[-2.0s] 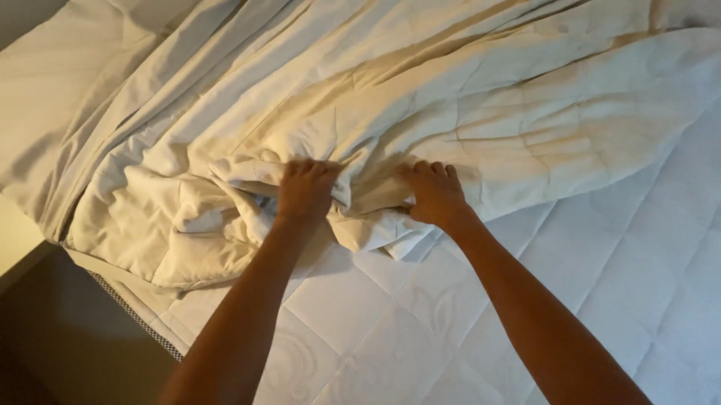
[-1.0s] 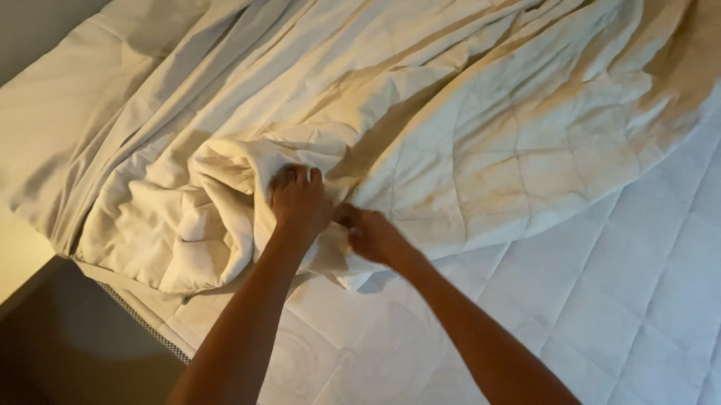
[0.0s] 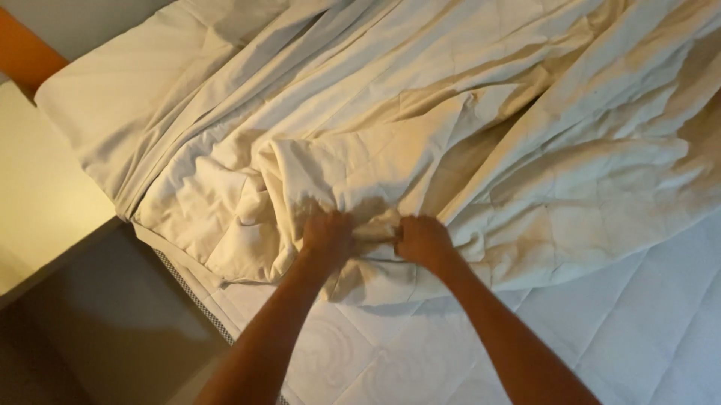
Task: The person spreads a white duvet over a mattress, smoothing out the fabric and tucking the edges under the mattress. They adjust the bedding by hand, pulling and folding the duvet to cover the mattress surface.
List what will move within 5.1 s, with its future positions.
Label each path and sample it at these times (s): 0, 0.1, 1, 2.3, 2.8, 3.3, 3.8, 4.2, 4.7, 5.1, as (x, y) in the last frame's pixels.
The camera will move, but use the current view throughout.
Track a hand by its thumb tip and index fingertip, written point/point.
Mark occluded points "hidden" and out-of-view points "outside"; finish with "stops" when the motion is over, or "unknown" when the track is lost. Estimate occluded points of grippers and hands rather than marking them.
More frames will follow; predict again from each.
white quilted duvet: (422, 152) (420, 155) (402, 165) (383, 170) (364, 186) (346, 174) (349, 173) (340, 178) (337, 178) (330, 187)
left hand: (352, 236)/(345, 230) (343, 218)/(333, 201) (294, 208)/(291, 195) (267, 253)/(264, 250) (245, 265)/(241, 253) (239, 256)/(238, 249) (286, 294)/(280, 291) (224, 263)/(222, 267) (202, 290)/(201, 290) (199, 283)/(168, 283)
right hand: (402, 239)/(406, 232) (396, 208)/(399, 183) (356, 230)/(359, 224) (322, 244)/(323, 241) (280, 268)/(278, 255) (269, 267)/(272, 256) (285, 259)/(268, 241) (273, 265)/(276, 263) (256, 296)/(249, 284) (294, 291)/(299, 281)

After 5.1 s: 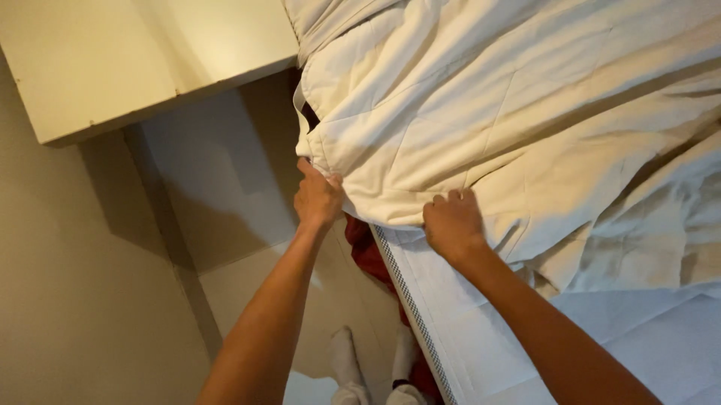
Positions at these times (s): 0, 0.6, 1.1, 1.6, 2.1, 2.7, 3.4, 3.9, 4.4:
white quilted duvet: (530, 135) (536, 143) (552, 150) (574, 163) (587, 168) (602, 153) (556, 104) (518, 80) (519, 73)
left hand: (336, 175)/(304, 161) (325, 160)/(295, 131) (439, 240)/(427, 236) (427, 290)/(429, 270) (394, 248)/(396, 240) (380, 206)/(378, 198) (346, 92)/(345, 84) (358, 65)/(345, 57) (343, 32)/(333, 33)
right hand: (429, 225)/(435, 217) (394, 234)/(394, 208) (447, 250)/(450, 251) (443, 281)/(442, 280) (457, 281)/(469, 269) (435, 285)/(460, 284) (400, 104)/(402, 92) (382, 70)/(386, 66) (367, 33)/(370, 17)

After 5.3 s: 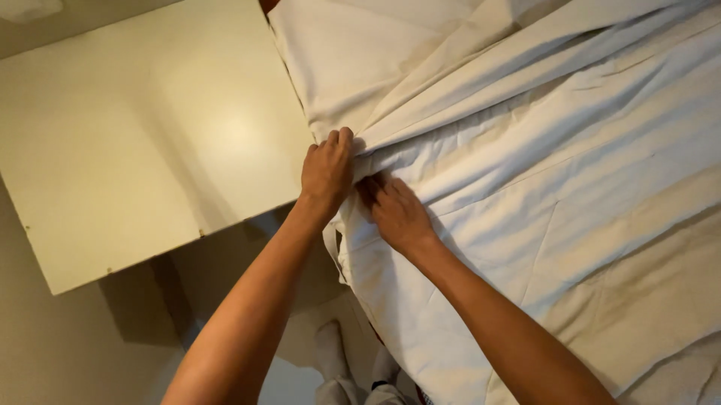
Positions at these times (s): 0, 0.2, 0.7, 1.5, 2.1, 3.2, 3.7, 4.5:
white quilted duvet: (552, 242) (541, 237) (518, 227) (529, 258) (569, 272) (612, 313) (594, 328) (570, 388)
light gray bed sheet: (484, 68) (487, 70) (501, 58) (500, 112) (519, 136) (509, 139) (474, 224) (474, 224)
left hand: (344, 157)/(345, 141) (351, 166)/(344, 141) (347, 157)/(343, 136) (348, 152)/(346, 136) (351, 165)/(337, 154) (357, 159)/(350, 138) (384, 217)/(396, 188) (407, 343)/(435, 299)
right hand: (376, 209)/(368, 189) (378, 198)/(368, 179) (375, 186)/(362, 164) (369, 181)/(379, 164) (358, 182)/(368, 159) (397, 200)/(415, 170) (401, 198)/(418, 168) (426, 301)/(438, 283)

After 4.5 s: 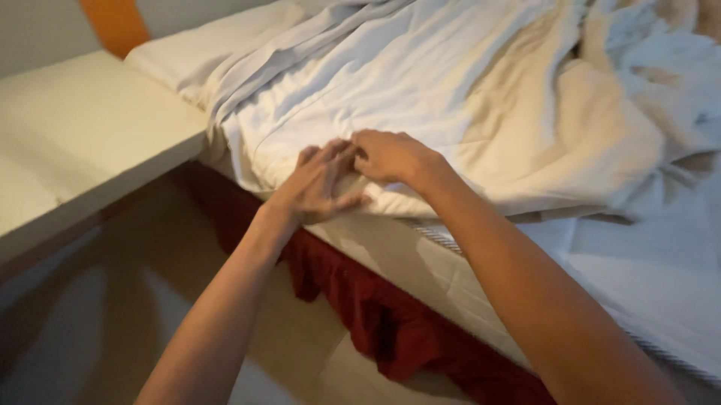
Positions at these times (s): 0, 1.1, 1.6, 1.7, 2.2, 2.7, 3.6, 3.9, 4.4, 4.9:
white quilted duvet: (484, 107) (508, 104) (521, 103) (518, 102) (516, 101) (520, 103) (516, 128) (537, 139) (576, 119) (630, 130)
left hand: (366, 200)/(360, 148) (378, 185)/(382, 166) (408, 209)/(422, 170) (402, 211)/(416, 171) (419, 230)/(432, 189) (444, 245)/(452, 177) (508, 270)/(518, 247) (473, 264)/(487, 258) (542, 242)/(530, 214) (600, 274)/(576, 240)
right hand: (357, 162)/(358, 150) (421, 169)/(419, 149) (440, 218)/(435, 190) (441, 226)/(445, 174) (455, 249)/(450, 214) (467, 230)/(468, 224) (562, 287)/(550, 277) (619, 226)/(601, 209) (587, 212)/(575, 194) (646, 196)/(675, 189)

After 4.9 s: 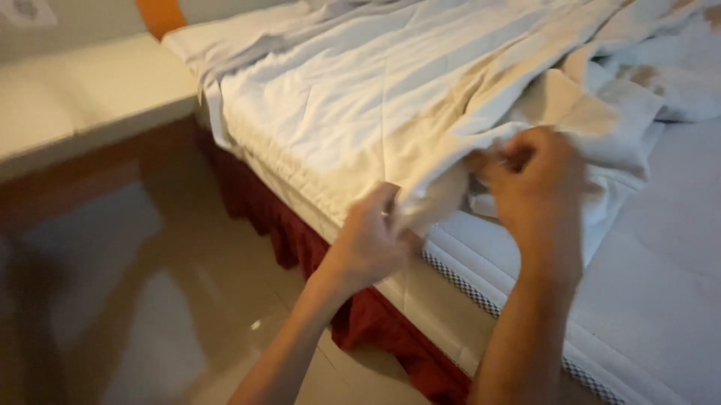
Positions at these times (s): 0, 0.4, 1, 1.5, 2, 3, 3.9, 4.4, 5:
white quilted duvet: (445, 96) (453, 81) (442, 94) (430, 100) (442, 95) (440, 107) (443, 102) (434, 101) (452, 76)
left hand: (422, 236)/(411, 206) (373, 204)/(387, 169) (399, 218)/(397, 219) (466, 281)/(458, 276) (409, 190)/(385, 164) (517, 222)/(500, 218) (427, 178)/(412, 181) (564, 286)/(529, 232) (393, 132)/(380, 123)
right hand: (468, 162)/(502, 158) (443, 162)/(469, 125) (450, 247)/(468, 237) (484, 206)/(462, 192) (412, 230)/(429, 209) (569, 172)/(587, 162) (512, 124)/(500, 97) (574, 186)/(572, 142) (452, 210)/(485, 146)

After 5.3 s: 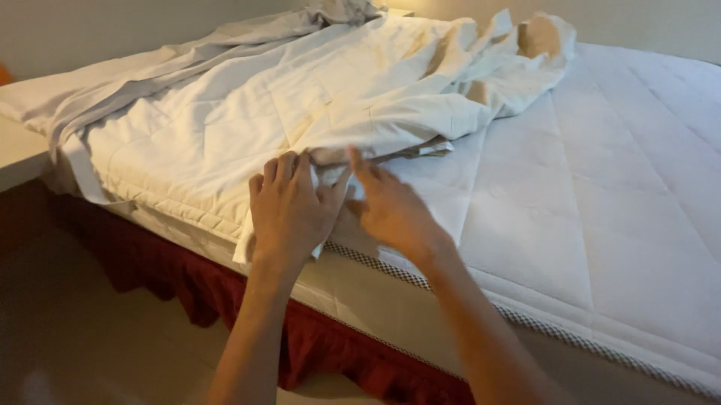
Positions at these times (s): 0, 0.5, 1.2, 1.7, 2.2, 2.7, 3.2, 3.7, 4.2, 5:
white quilted duvet: (332, 107) (345, 102) (354, 75) (344, 82) (356, 71) (392, 38) (379, 37) (380, 30) (373, 16) (373, 47)
left hand: (333, 177)/(308, 154) (304, 170)/(285, 149) (352, 155)/(308, 102) (332, 118)/(314, 128) (353, 149)/(337, 151) (399, 144)/(403, 159) (396, 138)/(373, 118) (373, 120)/(362, 120) (376, 114)/(375, 114) (420, 128)/(408, 119)
right hand: (350, 206)/(355, 149) (348, 154)/(355, 121) (353, 150)/(358, 130) (382, 126)/(382, 104) (401, 146)/(408, 152) (463, 127)/(476, 138) (440, 160)/(426, 118) (449, 129)/(441, 126) (457, 74)/(460, 84) (452, 119)/(443, 112)

